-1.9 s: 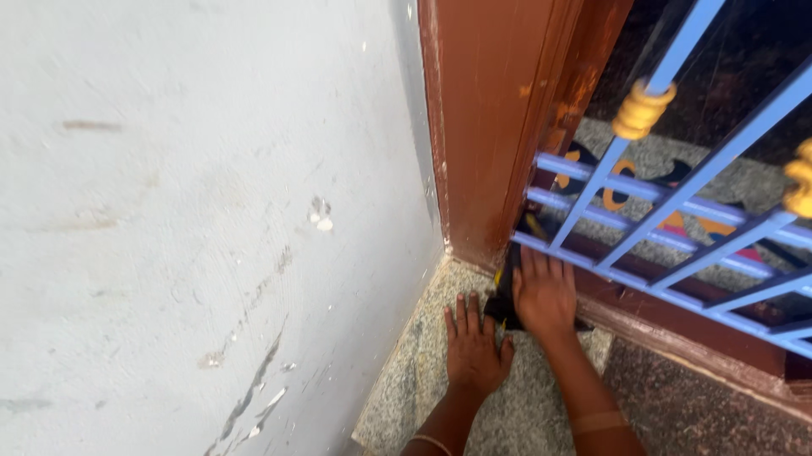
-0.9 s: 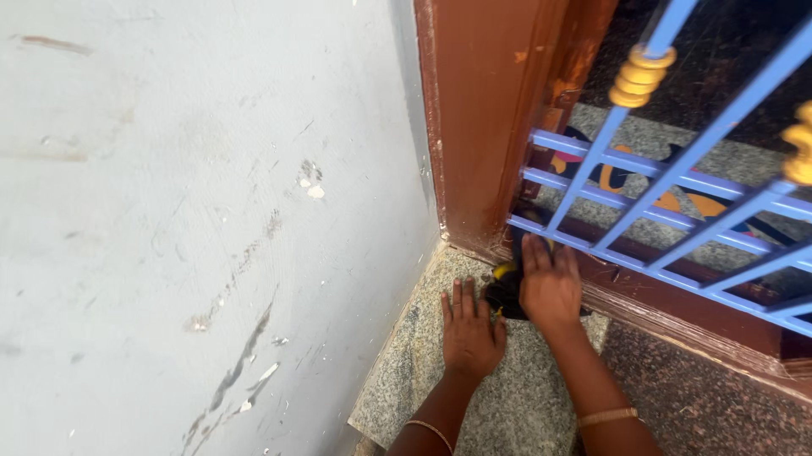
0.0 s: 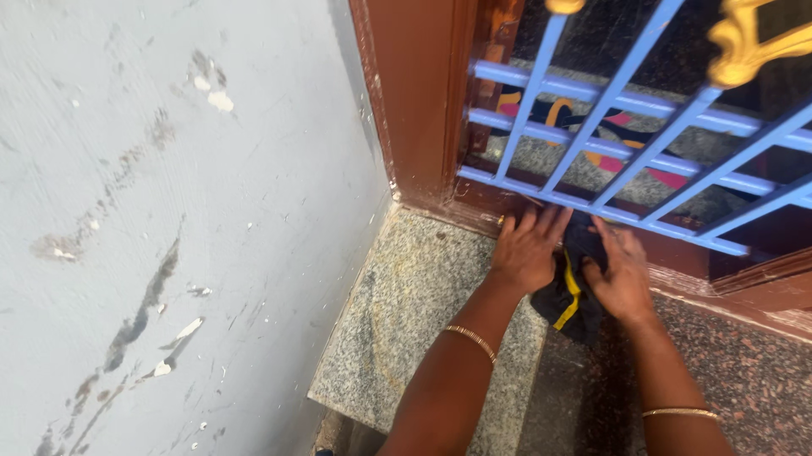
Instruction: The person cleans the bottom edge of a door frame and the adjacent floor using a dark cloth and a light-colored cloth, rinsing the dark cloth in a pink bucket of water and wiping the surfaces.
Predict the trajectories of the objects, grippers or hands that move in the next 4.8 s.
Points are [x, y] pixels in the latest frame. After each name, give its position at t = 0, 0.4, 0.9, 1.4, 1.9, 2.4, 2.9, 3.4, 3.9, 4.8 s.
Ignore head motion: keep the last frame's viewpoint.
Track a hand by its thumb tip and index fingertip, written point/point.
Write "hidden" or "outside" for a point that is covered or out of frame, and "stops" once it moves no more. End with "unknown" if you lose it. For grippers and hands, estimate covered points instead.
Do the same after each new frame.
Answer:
dark cloth with yellow trim: [570, 279] [553, 275] [490, 243] [507, 240] [498, 247] [505, 248] [496, 249] [496, 244] [497, 245] [524, 242]
left hand: [546, 252]/[568, 200] [452, 211]/[465, 201] [459, 206]/[463, 202] [477, 195]/[473, 199] [472, 205]/[471, 197] [470, 189]/[474, 205] [472, 205]/[475, 212] [469, 191]/[474, 198] [471, 195]/[476, 201] [509, 247]/[482, 196]
right hand: [585, 262]/[599, 215] [558, 227]/[560, 206] [491, 213]/[495, 184] [518, 231]/[510, 203] [498, 223]/[507, 189] [513, 233]/[525, 191] [497, 213]/[501, 193] [517, 210]/[520, 196] [501, 192]/[508, 182] [528, 191]/[537, 175]

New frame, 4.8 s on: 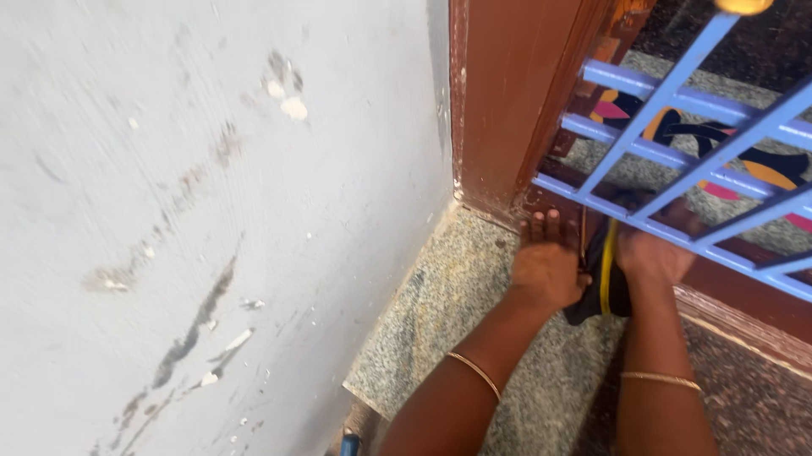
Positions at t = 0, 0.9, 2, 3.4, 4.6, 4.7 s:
dark cloth with yellow trim: [604, 266] [653, 346] [566, 291] outside outside outside
left hand: [589, 270]/[568, 206] [568, 241]/[575, 213] [554, 274]/[557, 258] [625, 380]/[624, 359] unknown
right hand: [623, 210]/[638, 193] [742, 322]/[779, 286] [642, 313]/[618, 272] outside unknown

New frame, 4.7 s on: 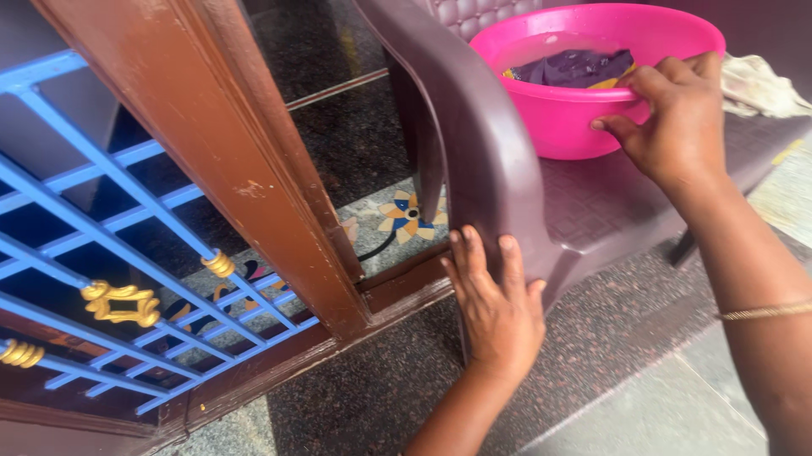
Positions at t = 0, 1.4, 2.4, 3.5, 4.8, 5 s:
pink plastic basin: [594, 76] [616, 347] [625, 327] stops
light beige cloth: [764, 86] [764, 86] [732, 71] [582, 43] [585, 275] [482, 355]
mauve plastic chair: [603, 190] [603, 190] [575, 141] [503, 59] [387, 158] [387, 158]
left hand: [544, 276]/[505, 235] [583, 391]/[579, 380] [531, 280]/[452, 265] [447, 291]/[423, 261] [422, 301]/[418, 276] [408, 303]/[408, 289]
right hand: [605, 128]/[633, 97] [656, 426]/[657, 411] [727, 106]/[755, 82] [576, 54]/[596, 33] [624, 281]/[600, 263] [532, 362]/[521, 346]

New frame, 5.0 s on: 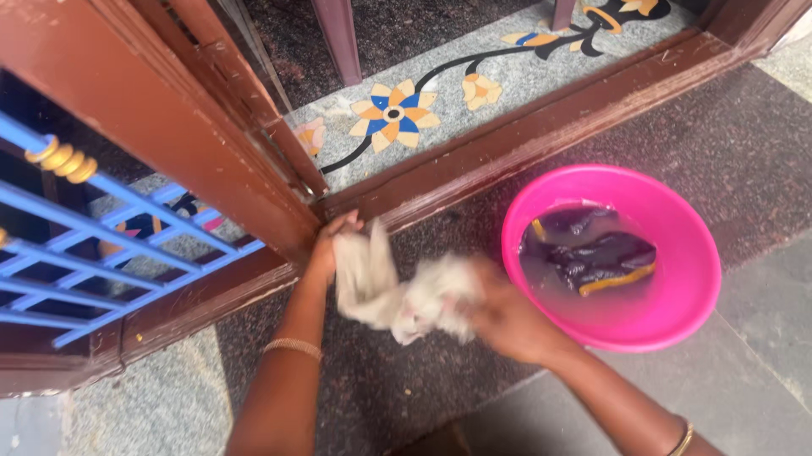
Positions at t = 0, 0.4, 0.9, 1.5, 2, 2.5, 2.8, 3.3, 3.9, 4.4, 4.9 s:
dark cloth with yellow trim: [594, 251] [571, 260] [580, 271] [598, 253] [601, 255] [587, 246] [586, 247] [346, 254] [219, 312] [228, 309] [218, 307]
light beige cloth: [406, 291] [402, 358] [349, 367] [349, 367] [349, 367] [349, 367] [349, 367] [310, 389] outside outside outside
left hand: [358, 228]/[360, 213] [399, 372]/[404, 360] [486, 309]/[484, 286] [546, 230]/[573, 233] [560, 230]/[574, 231] [560, 229]/[568, 234] [512, 234]/[497, 224] [295, 371]/[283, 361] [239, 455]/[167, 451] stops
right hand: [471, 302]/[463, 281] [555, 289]/[563, 247] [608, 278]/[586, 255] [631, 252]/[625, 216] [585, 239]/[593, 248] [593, 233]/[597, 242] [618, 214]/[620, 231] [359, 238]/[370, 238] [235, 334]/[218, 334] [211, 332]/[202, 318] [227, 328]/[195, 324]

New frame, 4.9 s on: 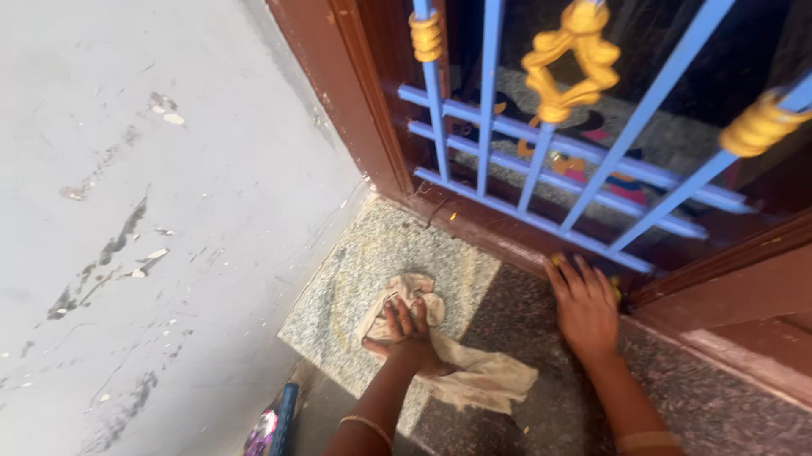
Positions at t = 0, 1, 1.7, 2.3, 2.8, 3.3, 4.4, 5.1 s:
dark cloth with yellow trim: [584, 276] [459, 220] [446, 222] [479, 236] [384, 210] [404, 227] [400, 235] [395, 212]
light beige cloth: [441, 348] [432, 344] [441, 344] [437, 335] [431, 323] stops
right hand: [558, 289]/[546, 260] [440, 240]/[448, 219] [435, 238]/[422, 217] [458, 247]/[449, 238] [397, 220]/[381, 199] [419, 215]/[405, 198] [417, 218]/[410, 204] [416, 210]/[397, 194]

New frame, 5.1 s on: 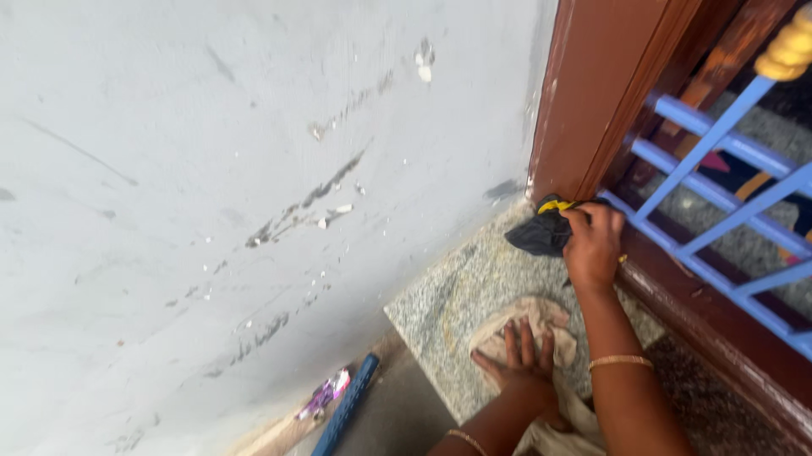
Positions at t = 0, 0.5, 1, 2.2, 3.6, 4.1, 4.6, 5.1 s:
dark cloth with yellow trim: [548, 229] [540, 234] [563, 233] [563, 242] [627, 304] [706, 364] [732, 434] [751, 447]
light beige cloth: [546, 361] [540, 357] [533, 357] [538, 362] [540, 388] [538, 391] [533, 391] [540, 388]
left hand: [569, 431]/[544, 333] [568, 428]/[543, 329] [576, 428]/[550, 333] [576, 433]/[548, 333] [562, 423]/[530, 324] [550, 423]/[526, 324] [545, 425]/[524, 324] [557, 422]/[526, 320]
right hand: [573, 235]/[561, 211] [576, 240]/[568, 220] [576, 233]/[598, 206] [565, 254]/[601, 215] [659, 350]/[680, 310] [721, 375]/[800, 373] outside/[779, 451] [686, 397]/[735, 420]

